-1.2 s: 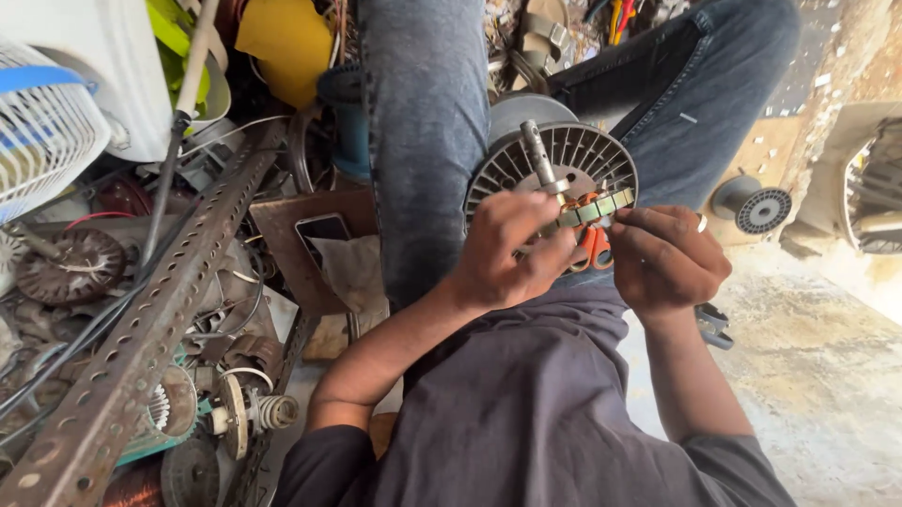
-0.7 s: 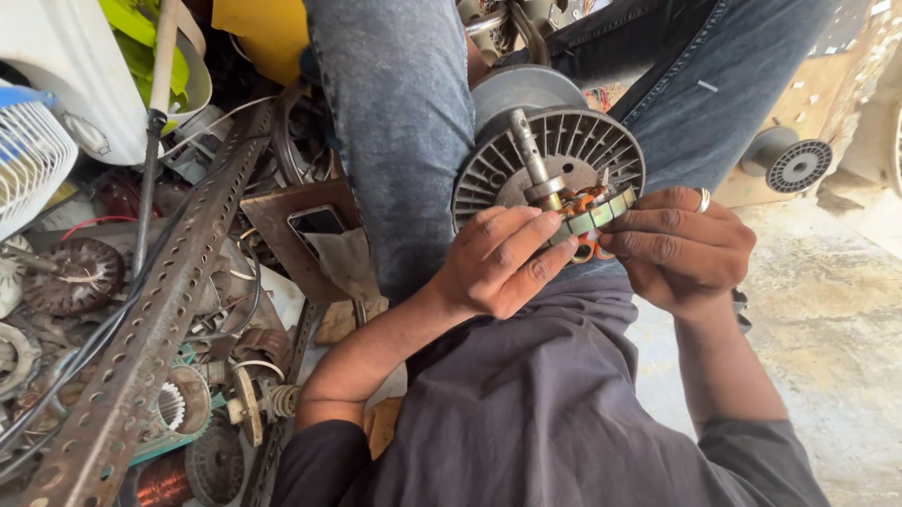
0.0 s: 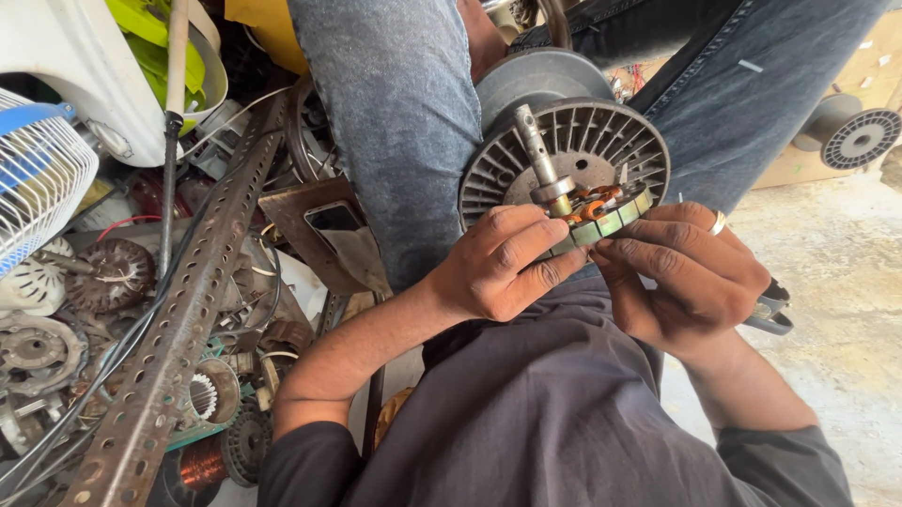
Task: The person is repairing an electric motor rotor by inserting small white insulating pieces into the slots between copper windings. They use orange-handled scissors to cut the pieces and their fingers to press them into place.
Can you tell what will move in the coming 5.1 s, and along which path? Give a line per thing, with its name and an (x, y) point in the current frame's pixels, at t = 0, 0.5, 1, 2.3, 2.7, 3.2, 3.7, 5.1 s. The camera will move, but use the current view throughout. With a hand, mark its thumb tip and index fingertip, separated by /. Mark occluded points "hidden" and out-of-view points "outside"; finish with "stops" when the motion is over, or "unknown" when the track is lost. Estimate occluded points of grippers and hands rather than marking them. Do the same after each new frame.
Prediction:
motor rotor with copper windings and steel shaft: (581, 220) (571, 224) (558, 218) (528, 197) (523, 197) (509, 193) (557, 228) (569, 241)
orange-handled scissors: (593, 253) (593, 253) (593, 253) (593, 253) (593, 253) (593, 253) (593, 253) (665, 271)
left hand: (577, 265)/(580, 251) (580, 265)/(577, 255) (561, 252)/(541, 159) (554, 271)/(547, 259) (557, 261)/(559, 257) (555, 282)/(529, 244) (550, 305)/(509, 299) (540, 312)/(543, 299)
right hand: (605, 244)/(611, 234) (601, 249)/(602, 241) (604, 242)/(589, 232) (593, 290)/(653, 262) (589, 288)/(647, 262) (572, 283)/(654, 257) (636, 247)/(653, 233) (651, 264)/(675, 217)

